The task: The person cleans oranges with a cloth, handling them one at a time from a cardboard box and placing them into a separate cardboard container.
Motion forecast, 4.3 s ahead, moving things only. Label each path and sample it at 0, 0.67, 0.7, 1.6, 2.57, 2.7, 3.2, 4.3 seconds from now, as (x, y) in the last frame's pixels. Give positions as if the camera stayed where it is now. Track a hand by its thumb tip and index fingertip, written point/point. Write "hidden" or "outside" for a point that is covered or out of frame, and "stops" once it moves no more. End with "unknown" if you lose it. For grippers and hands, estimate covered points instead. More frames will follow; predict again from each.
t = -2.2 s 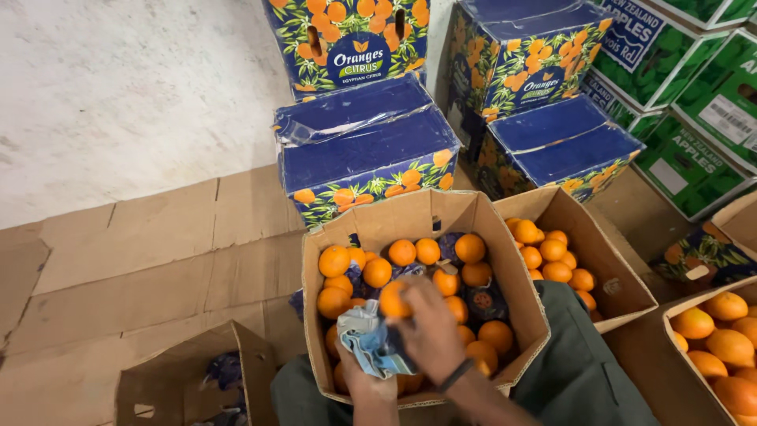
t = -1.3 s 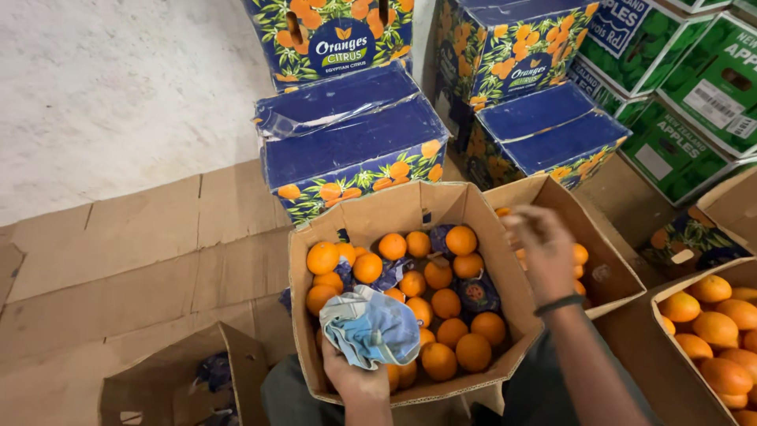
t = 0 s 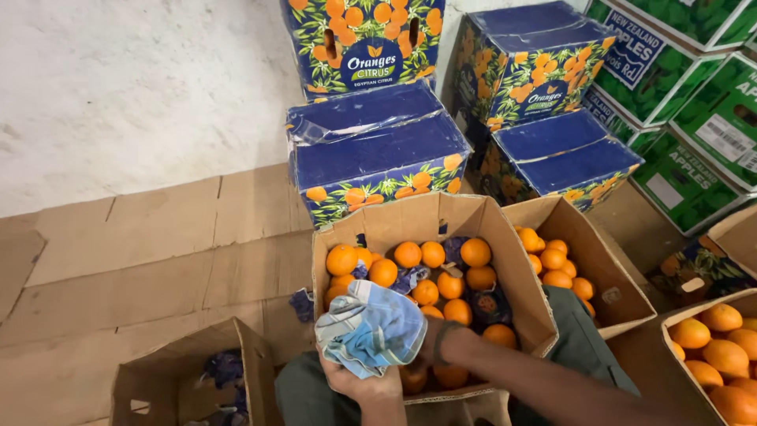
blue checked cloth: (371, 329) (374, 332) (373, 332) (369, 338) (363, 344) (368, 343) (358, 343) (370, 350)
orange: hidden (412, 299) (410, 300) (392, 343) (388, 348) (392, 350) (384, 344) (390, 357)
left hand: (323, 343)/(334, 317) (333, 336)/(352, 310) (334, 337)/(354, 311) (349, 332)/(363, 316) (398, 345)/(369, 326) (372, 336)/(368, 324) (374, 338)/(362, 321) (375, 348)/(345, 321)
right hand: (409, 367)/(403, 345) (415, 313)/(416, 278) (413, 310)/(410, 279) (395, 351)/(396, 325) (398, 344)/(396, 334) (406, 333)/(402, 349) (396, 370)/(386, 320) (408, 321)/(411, 383)

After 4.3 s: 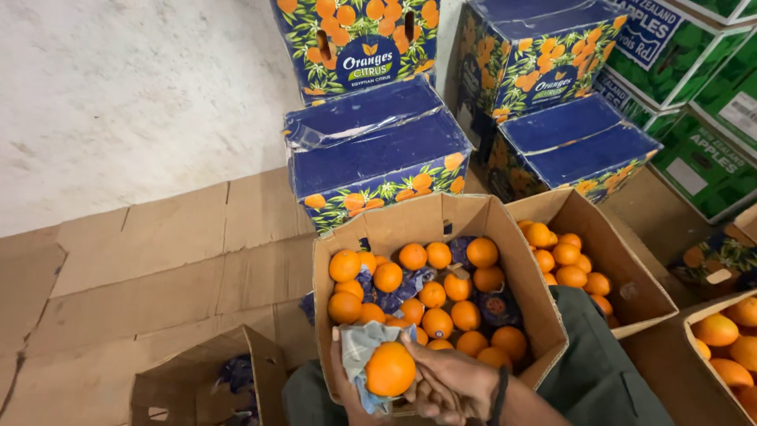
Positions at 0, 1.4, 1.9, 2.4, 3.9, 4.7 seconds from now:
blue checked cloth: (369, 361) (373, 357) (368, 353) (383, 350) (391, 340) (375, 344)
orange: (389, 369) (396, 359) (392, 356) (443, 328) hidden hidden
left hand: (374, 360)/(344, 331) (377, 344)/(362, 326) (384, 349)/(359, 332) (404, 352)/(354, 329) (349, 341)/(361, 319) (332, 353)/(344, 327)
right hand: (406, 333)/(409, 397) (400, 328)/(402, 372) (385, 359)/(395, 346) (453, 295)/(431, 315) (520, 242)/(513, 238) (380, 296)/(374, 269)

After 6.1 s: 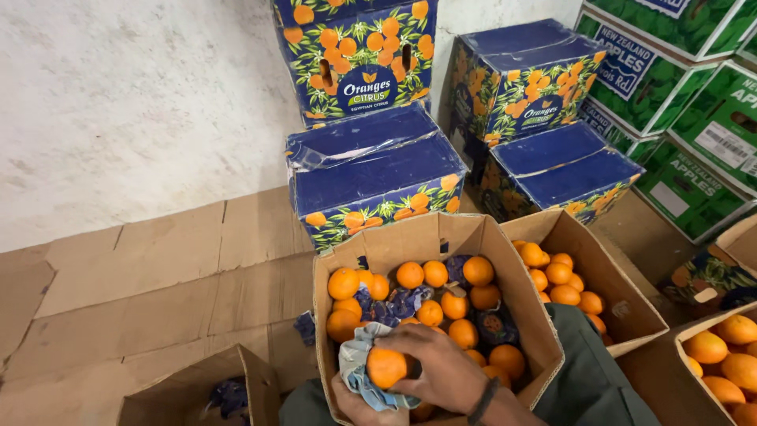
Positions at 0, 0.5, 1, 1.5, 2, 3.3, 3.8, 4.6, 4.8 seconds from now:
blue checked cloth: (368, 366) (373, 371) (368, 373) (367, 376) (367, 374) (359, 376) (363, 378) stops
orange: (387, 366) (394, 375) (388, 372) (389, 373) (385, 375) (379, 374) (377, 380) (387, 385) (383, 383)
left hand: (369, 368)/(359, 352) (382, 364)/(363, 353) (401, 363)/(359, 361) (398, 371)/(341, 380) (390, 378)/(338, 367) (384, 375)/(342, 367) (385, 375)/(345, 367) (388, 376)/(349, 361) (391, 378)/(345, 364)
right hand: (391, 388)/(377, 343) (388, 358)/(394, 370) (396, 366)/(397, 349) (400, 377)/(399, 348) (400, 357)/(396, 367) (391, 392)/(387, 346) (386, 362)/(399, 382) (401, 354)/(393, 373) (397, 356)/(391, 371)

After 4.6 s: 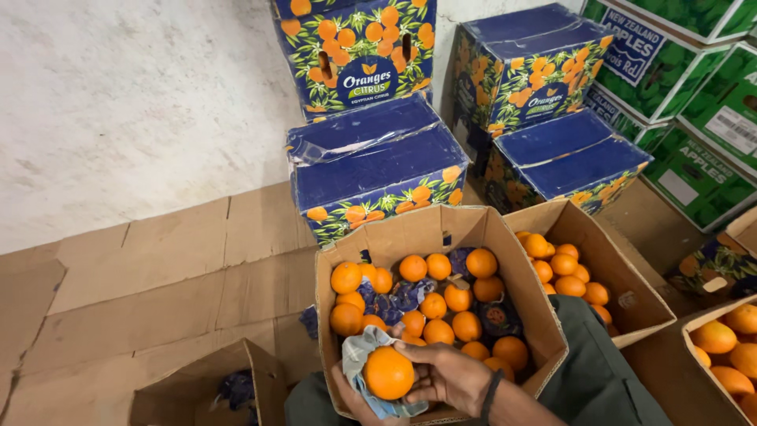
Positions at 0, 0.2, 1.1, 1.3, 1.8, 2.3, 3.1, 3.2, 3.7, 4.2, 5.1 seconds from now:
blue checked cloth: (370, 369) (368, 366) (372, 362) (371, 361) (377, 374) (395, 358) (393, 342) (392, 341) (389, 342) (373, 339) (369, 353)
orange: (388, 373) (385, 371) (396, 363) (396, 356) (403, 366) (488, 260) hidden hidden hidden hidden hidden
orange: (481, 263) (481, 263) (481, 263) (481, 263) (481, 263) hidden hidden hidden hidden (395, 342) (391, 357)
left hand: (389, 364)/(351, 349) (392, 366)/(347, 353) (393, 368)/(353, 351) (390, 365)/(355, 349) (406, 371)/(356, 351) (414, 365)/(361, 336) (416, 359)/(370, 334) (414, 359)/(370, 334) (386, 351)/(367, 330) (412, 356)/(371, 329) (400, 355)/(365, 334)
right hand: (402, 343)/(394, 361) (397, 345)/(392, 359) (414, 338)/(403, 357) (392, 359)/(402, 325) (407, 367)/(404, 365) (513, 252)/(489, 261) (456, 259)/(457, 244) (458, 272)/(461, 246) (449, 284)/(453, 260) (401, 369)/(394, 322) (396, 356)/(405, 338)

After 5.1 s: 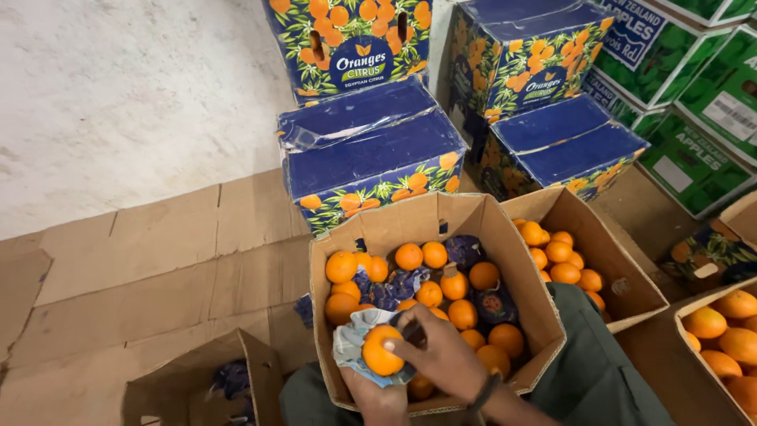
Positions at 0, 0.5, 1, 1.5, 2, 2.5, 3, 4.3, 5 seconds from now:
orange: (383, 350) (384, 352) (383, 351) (387, 353) (391, 353) (386, 352) (389, 355) (387, 346) (401, 354)
left hand: (393, 347)/(357, 326) (341, 338)/(363, 323) (379, 345)/(371, 324) (351, 333)/(372, 323) (386, 341)/(370, 325) (386, 344)/(368, 324) (337, 342)/(369, 322) (401, 351)/(371, 325) (355, 336)/(366, 317)
right hand: (389, 349)/(398, 330) (396, 340)/(391, 339) (387, 366)/(387, 329) (395, 345)/(396, 336) (401, 331)/(396, 348) (397, 368)/(390, 326) (404, 327)/(400, 352) (397, 369)/(393, 327) (397, 346)/(402, 351)

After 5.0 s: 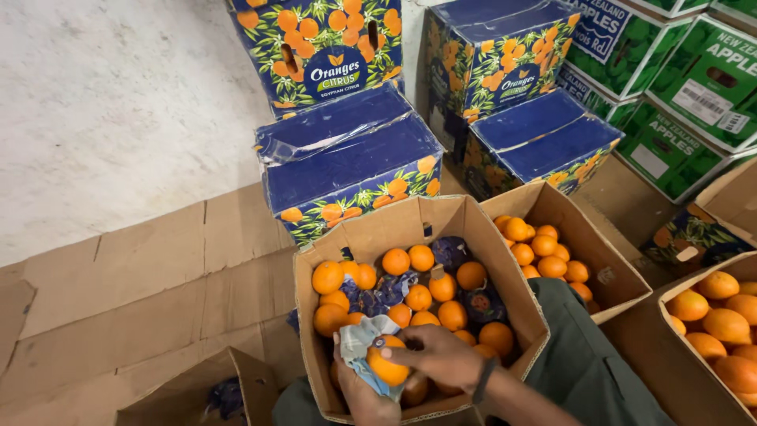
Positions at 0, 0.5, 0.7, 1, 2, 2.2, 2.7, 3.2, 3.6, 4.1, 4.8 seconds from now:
blue checked cloth: (365, 353) (378, 353) (372, 355) (371, 353) (366, 350) (368, 344) (367, 348) (358, 355) (354, 366) (355, 353) (363, 353)
orange: (389, 360) (456, 251) (535, 206) (571, 256) stops
orange: hidden (447, 374) (447, 374) (447, 374) hidden hidden (419, 300) (377, 365) (377, 371) (373, 358) (381, 358)
left hand: (343, 345)/(354, 325) (337, 344)/(355, 323) (333, 350)/(347, 330) (330, 357)/(343, 343) (334, 354)/(338, 342) (330, 352)/(342, 329) (352, 348)/(359, 326) (357, 347)/(357, 327) (360, 348)/(353, 329) (364, 348)/(350, 335) (341, 344)/(359, 332)
right hand: (384, 352)/(390, 357) (487, 245)/(453, 242) (553, 220)/(516, 210) (475, 259)/(460, 259) (436, 378)/(420, 365) (435, 377)/(422, 362) (419, 325)/(416, 279) (371, 392)/(381, 333) (367, 359)/(388, 367) (383, 362)/(389, 348) (385, 355)/(392, 342)

